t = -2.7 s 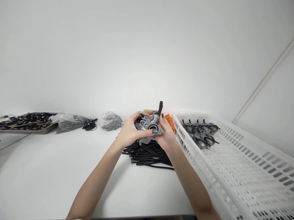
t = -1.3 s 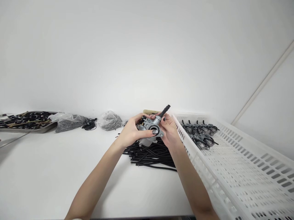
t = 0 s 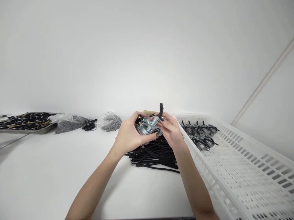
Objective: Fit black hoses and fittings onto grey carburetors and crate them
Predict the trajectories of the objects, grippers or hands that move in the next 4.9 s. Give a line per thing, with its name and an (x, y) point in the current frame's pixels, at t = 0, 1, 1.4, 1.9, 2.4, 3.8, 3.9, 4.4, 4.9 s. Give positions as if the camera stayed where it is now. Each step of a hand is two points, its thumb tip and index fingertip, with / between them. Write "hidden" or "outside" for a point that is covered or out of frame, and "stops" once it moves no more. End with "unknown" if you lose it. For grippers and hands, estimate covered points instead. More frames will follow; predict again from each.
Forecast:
grey carburetor with black elbow fitting: (148, 126) (150, 127) (148, 124) (147, 125) (149, 126) (148, 126) (146, 126) (150, 127) (150, 133)
left hand: (157, 134)/(148, 119) (158, 135)/(151, 118) (155, 131)/(148, 116) (154, 131)/(147, 116) (156, 134)/(149, 116) (154, 134)/(148, 117) (154, 134)/(148, 116) (156, 135)/(150, 117) (155, 138)/(153, 123)
right hand: (160, 118)/(155, 115) (158, 117)/(154, 116) (157, 119)/(156, 114) (159, 118)/(155, 116) (157, 120)/(156, 117) (158, 119)/(154, 114) (160, 119)/(152, 115) (160, 121)/(154, 118) (169, 116)/(166, 109)

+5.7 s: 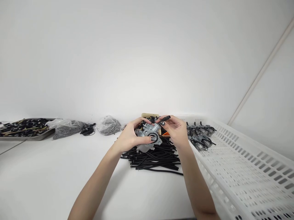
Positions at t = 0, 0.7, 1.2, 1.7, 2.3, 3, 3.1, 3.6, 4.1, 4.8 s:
grey carburetor with black elbow fitting: (148, 134) (148, 133) (103, 110) (102, 109) (103, 110) (125, 115) (126, 115) (134, 118) (133, 117) (130, 116)
black rubber hose: hidden hidden hidden hidden (177, 115) (169, 119) (168, 119) (165, 123) (172, 128) (171, 136)
left hand: (153, 139)/(151, 125) (150, 132)/(150, 122) (91, 104)/(103, 105) (87, 104)/(102, 104) (87, 103)/(102, 103) (124, 109)/(122, 107) (125, 110)/(123, 107) (134, 113)/(132, 109) (133, 111)/(130, 109) (131, 111)/(127, 107)
right hand: (161, 123)/(159, 120) (161, 121)/(159, 114) (167, 113)/(164, 112) unknown

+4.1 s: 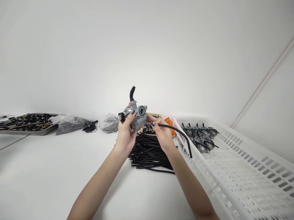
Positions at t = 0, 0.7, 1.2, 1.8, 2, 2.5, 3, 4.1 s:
grey carburetor with black elbow fitting: (135, 116) (132, 115) (131, 116) (128, 117) (131, 115) (139, 118) (141, 118) (146, 129)
black rubber hose: (175, 128) (173, 136) (169, 133) (164, 138) (164, 137) (175, 113) (158, 106) (134, 113)
left hand: (135, 110)/(133, 108) (133, 110)/(130, 105) (137, 114)/(125, 105) (138, 120)/(122, 104) (136, 118)/(124, 103) (139, 114)/(139, 108) (142, 115)/(140, 114) (137, 112)/(149, 116)
right hand: (151, 123)/(154, 128) (150, 127)/(154, 132) (149, 125)/(153, 131) (147, 126)/(150, 133) (147, 127)/(149, 132) (146, 127)/(156, 121) (147, 125)/(155, 115) (145, 148)/(151, 108)

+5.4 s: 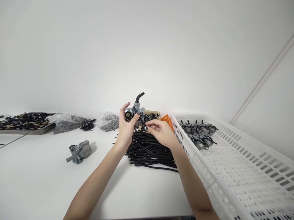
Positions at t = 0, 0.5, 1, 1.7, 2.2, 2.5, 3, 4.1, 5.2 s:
grey carburetor with black elbow fitting: (136, 116) (136, 116) (137, 117) (140, 118) (142, 118) (142, 118) (143, 119) (150, 129) (201, 113)
left hand: (141, 112)/(130, 103) (141, 111)/(132, 104) (141, 112)/(133, 105) (145, 115)/(138, 106) (145, 116)/(140, 106) (145, 116)/(140, 106) (146, 115)/(141, 106) (144, 112)/(151, 116) (130, 107)/(126, 97)
right hand: (146, 128)/(143, 126) (149, 121)/(149, 121) (145, 125)/(149, 124) (145, 125)/(147, 111) (146, 125)/(149, 112) (146, 124)/(149, 111) (146, 124)/(151, 114) (160, 117)/(158, 107) (198, 113)/(201, 107)

